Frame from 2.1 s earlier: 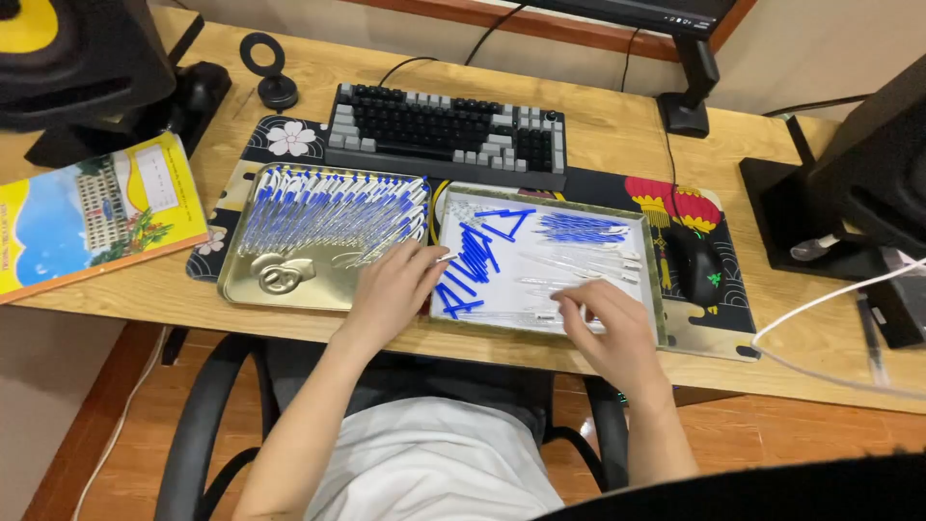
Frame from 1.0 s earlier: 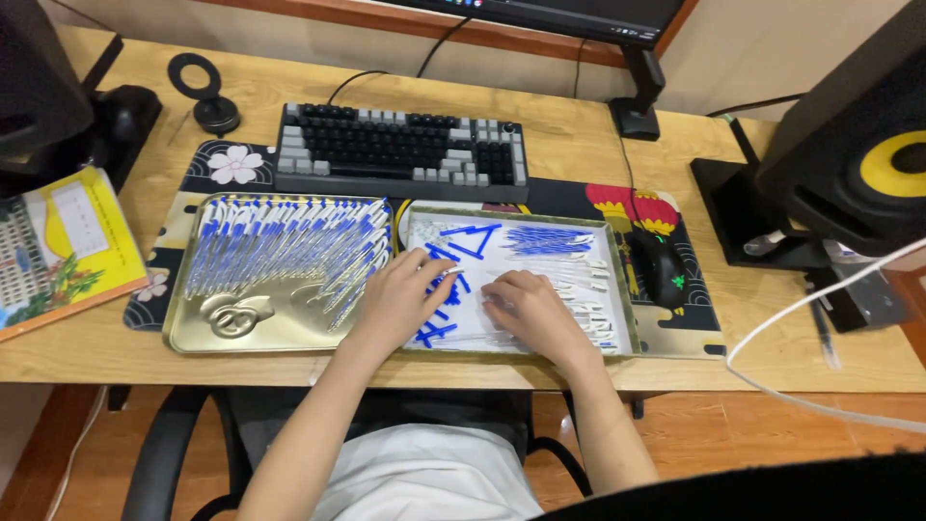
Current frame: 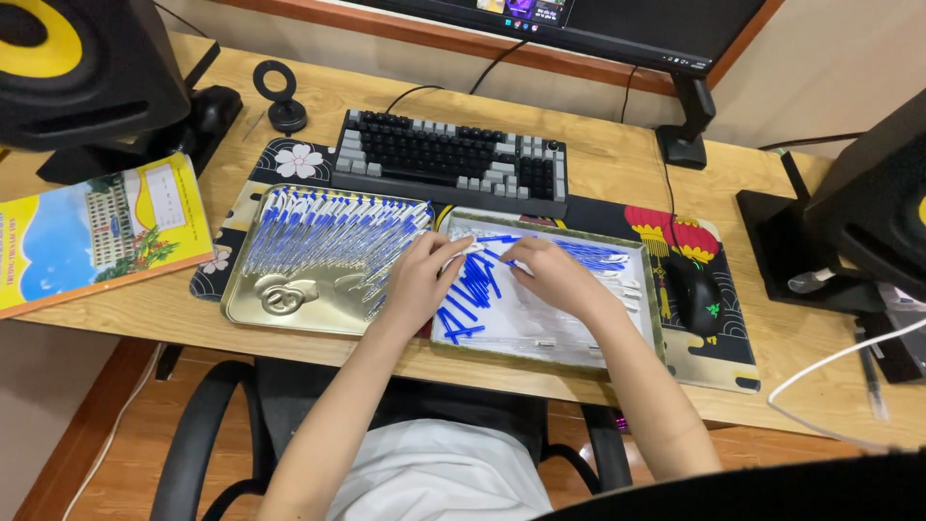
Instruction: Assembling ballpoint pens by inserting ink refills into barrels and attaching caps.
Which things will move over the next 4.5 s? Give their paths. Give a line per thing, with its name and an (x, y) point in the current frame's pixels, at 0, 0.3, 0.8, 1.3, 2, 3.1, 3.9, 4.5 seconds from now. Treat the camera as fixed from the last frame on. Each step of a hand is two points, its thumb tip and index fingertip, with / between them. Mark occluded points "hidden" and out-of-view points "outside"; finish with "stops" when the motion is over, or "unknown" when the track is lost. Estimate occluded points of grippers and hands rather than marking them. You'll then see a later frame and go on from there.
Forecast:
clear pen barrel with white clip: (457, 253) (452, 255) (451, 252) (451, 240) (439, 239) (444, 241) (451, 242) (454, 244)
left hand: (459, 257)/(472, 241) (456, 257)/(464, 242) (455, 255)/(461, 241) (452, 247)/(456, 234) (443, 248)/(446, 234) (447, 249)/(448, 236) (450, 249)/(455, 237) (453, 252)/(457, 238)
right hand: (515, 272)/(505, 262) (509, 265)/(503, 252) (544, 285)/(540, 284) (499, 347)/(495, 337) (532, 341)/(531, 333) (504, 349)/(503, 335) (598, 269)/(592, 253) (590, 277)/(586, 274)

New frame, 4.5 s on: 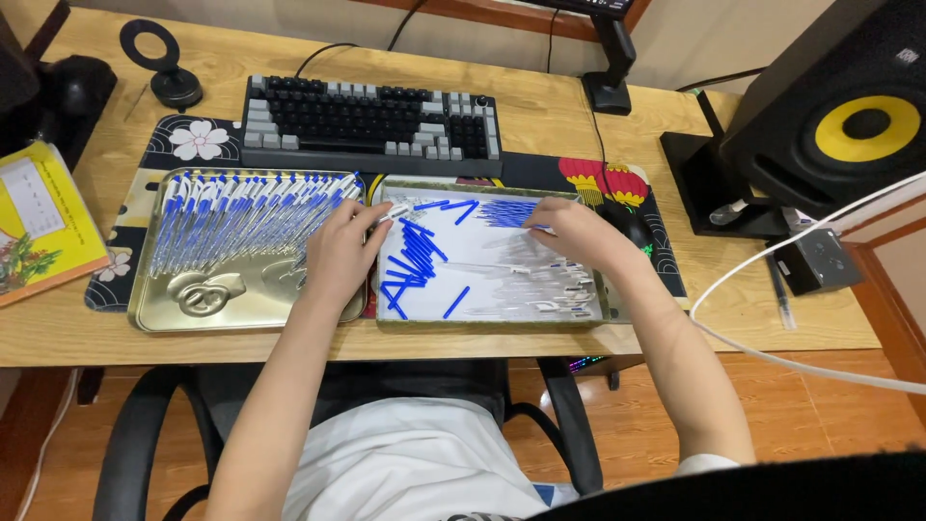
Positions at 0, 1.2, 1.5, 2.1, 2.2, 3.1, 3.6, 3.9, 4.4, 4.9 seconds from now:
clear pen barrel with white clip: (388, 216) (377, 191) (372, 202) (366, 204) (368, 203) (365, 201) (362, 199) (367, 199) (376, 205) (374, 205)
thin blue ink refill: hidden (514, 212) (524, 154) (466, 172) (455, 171) (403, 191) hidden hidden hidden hidden
blue pen cap: hidden hidden hidden hidden hidden hidden (427, 241) (446, 205) (429, 184) (419, 193)
left hand: (388, 224)/(390, 209) (374, 198)/(380, 184) (373, 208)/(374, 192) (370, 212)/(369, 197) (370, 212)/(369, 197) (363, 208)/(364, 194) (362, 207)/(363, 193) (367, 209)/(366, 197) stops
right hand: (531, 234)/(528, 231) (531, 226)/(527, 207) (524, 198)/(514, 180) (471, 165)/(464, 161) (466, 160)/(461, 156) (412, 203)/(410, 183) (442, 258)/(430, 241) (441, 217)/(435, 206) (423, 186)/(430, 175) (414, 198)/(416, 186)

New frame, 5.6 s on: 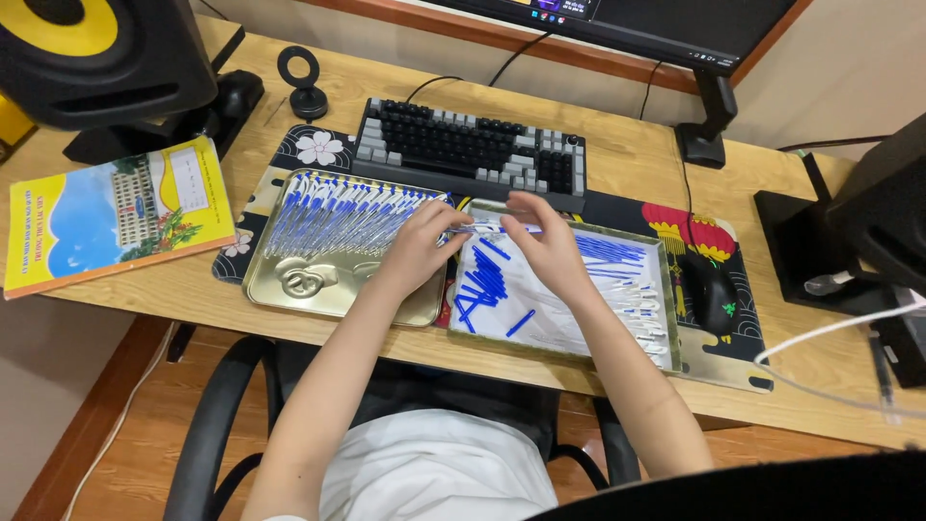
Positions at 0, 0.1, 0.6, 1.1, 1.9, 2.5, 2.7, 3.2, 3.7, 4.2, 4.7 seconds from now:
clear pen barrel with white clip: (466, 230) (469, 233) (474, 229) hidden hidden hidden hidden hidden hidden (362, 234) (362, 234)
left hand: (463, 234)/(472, 224) (473, 236)/(479, 227) (470, 231)/(475, 222) (441, 227)/(477, 187) (437, 232)/(469, 184) (443, 232)/(477, 196) (445, 231)/(489, 195) (513, 283)/(521, 267) (413, 235)/(404, 227) (472, 238)/(468, 219) (469, 243)/(478, 236)
right hand: (501, 219)/(509, 193) (508, 212)/(518, 182) (632, 223)/(633, 198) (694, 303)/(718, 270) (692, 296)/(707, 268) (726, 288)/(775, 263) (759, 295)/(796, 275) (553, 258)/(548, 211) (577, 267)/(561, 258) (572, 272)/(564, 270) (575, 275)/(577, 273)

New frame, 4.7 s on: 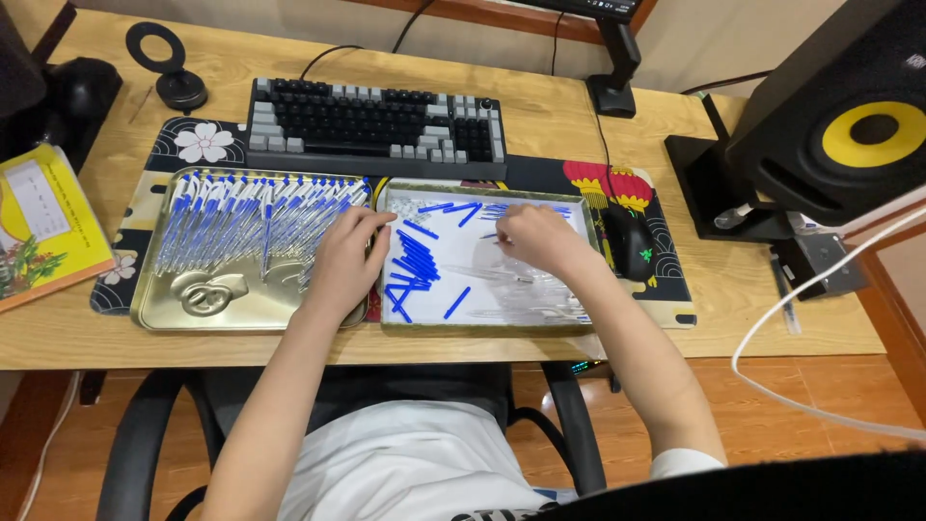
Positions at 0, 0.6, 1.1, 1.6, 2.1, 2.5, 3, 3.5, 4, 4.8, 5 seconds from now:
clear pen barrel with white clip: hidden hidden (322, 192) (351, 196) (374, 219) (379, 233) (396, 245) (398, 258) (390, 246) stops
thin blue ink refill: hidden hidden hidden hidden hidden hidden hidden hidden (502, 236) (521, 251) (549, 209)
left hand: (387, 231)/(395, 221) (392, 232)/(398, 249) (345, 205)/(338, 205) (367, 213)/(354, 211) (385, 225)/(366, 222) (388, 234)/(374, 231) (400, 246)/(386, 245) (402, 262)/(388, 259) (400, 247)/(386, 245) stops
right hand: (504, 245)/(505, 243) (445, 232)/(446, 214) (407, 216)/(400, 209) (401, 209)/(399, 201) (431, 208)/(426, 196) (457, 215)/(454, 201) (441, 233)/(440, 223) (437, 253)/(429, 236) (500, 238)/(496, 235) (523, 207)/(523, 195) (529, 199)/(533, 175)

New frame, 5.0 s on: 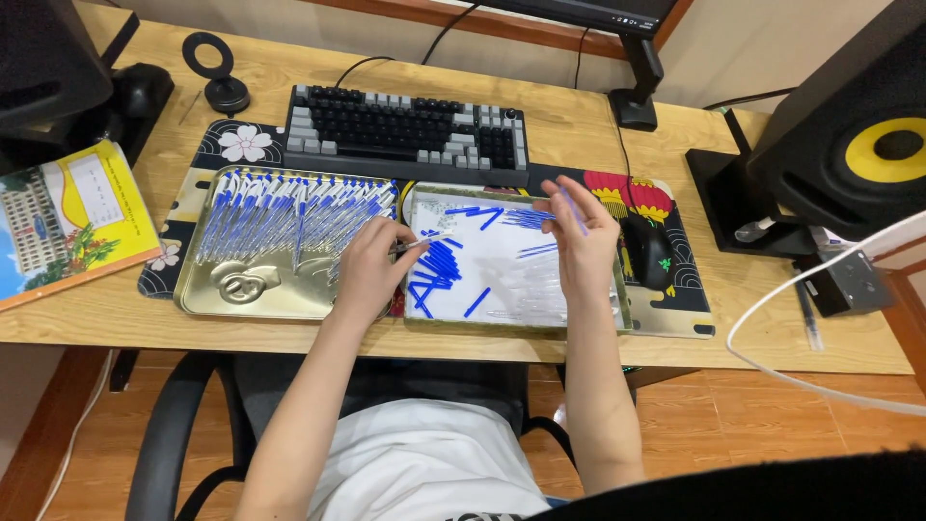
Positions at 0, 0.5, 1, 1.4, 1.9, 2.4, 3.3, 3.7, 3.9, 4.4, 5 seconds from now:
thin blue ink refill: (573, 211) (506, 197) (417, 239) hidden hidden hidden hidden hidden hidden hidden hidden
blue pen cap: (477, 302) (477, 302) (477, 302) (475, 288) (478, 244) (471, 242) hidden hidden hidden hidden hidden
right hand: (554, 200)/(559, 179) (471, 214)/(473, 210) (473, 276)/(465, 266) (475, 294)/(470, 286) (483, 248)/(476, 240) (482, 242)/(472, 242) (495, 252)/(487, 222) (473, 270)/(460, 238) (483, 259)/(470, 247) (448, 319)/(469, 345) (455, 272)/(463, 222)

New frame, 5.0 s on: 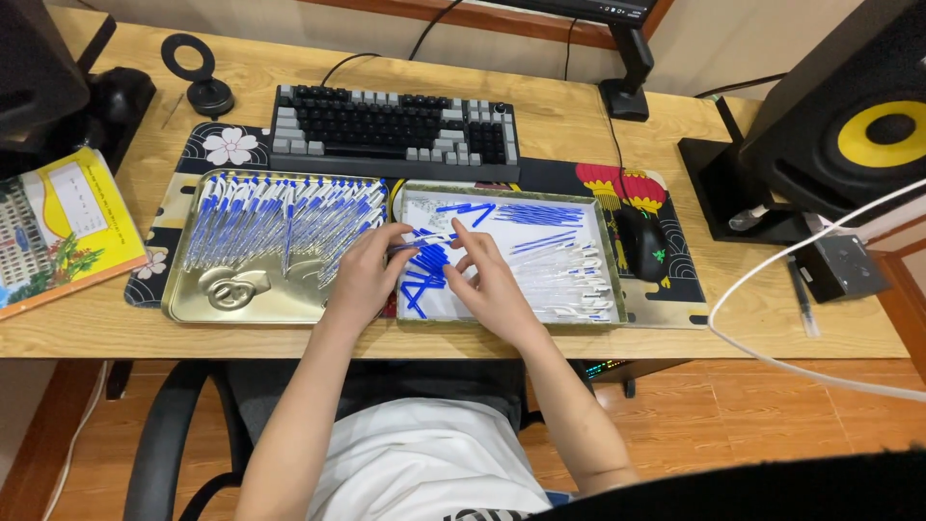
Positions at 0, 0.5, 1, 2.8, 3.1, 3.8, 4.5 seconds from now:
clear pen barrel with white clip: (417, 243) (415, 241) (414, 238) (351, 275) (351, 275) hidden hidden

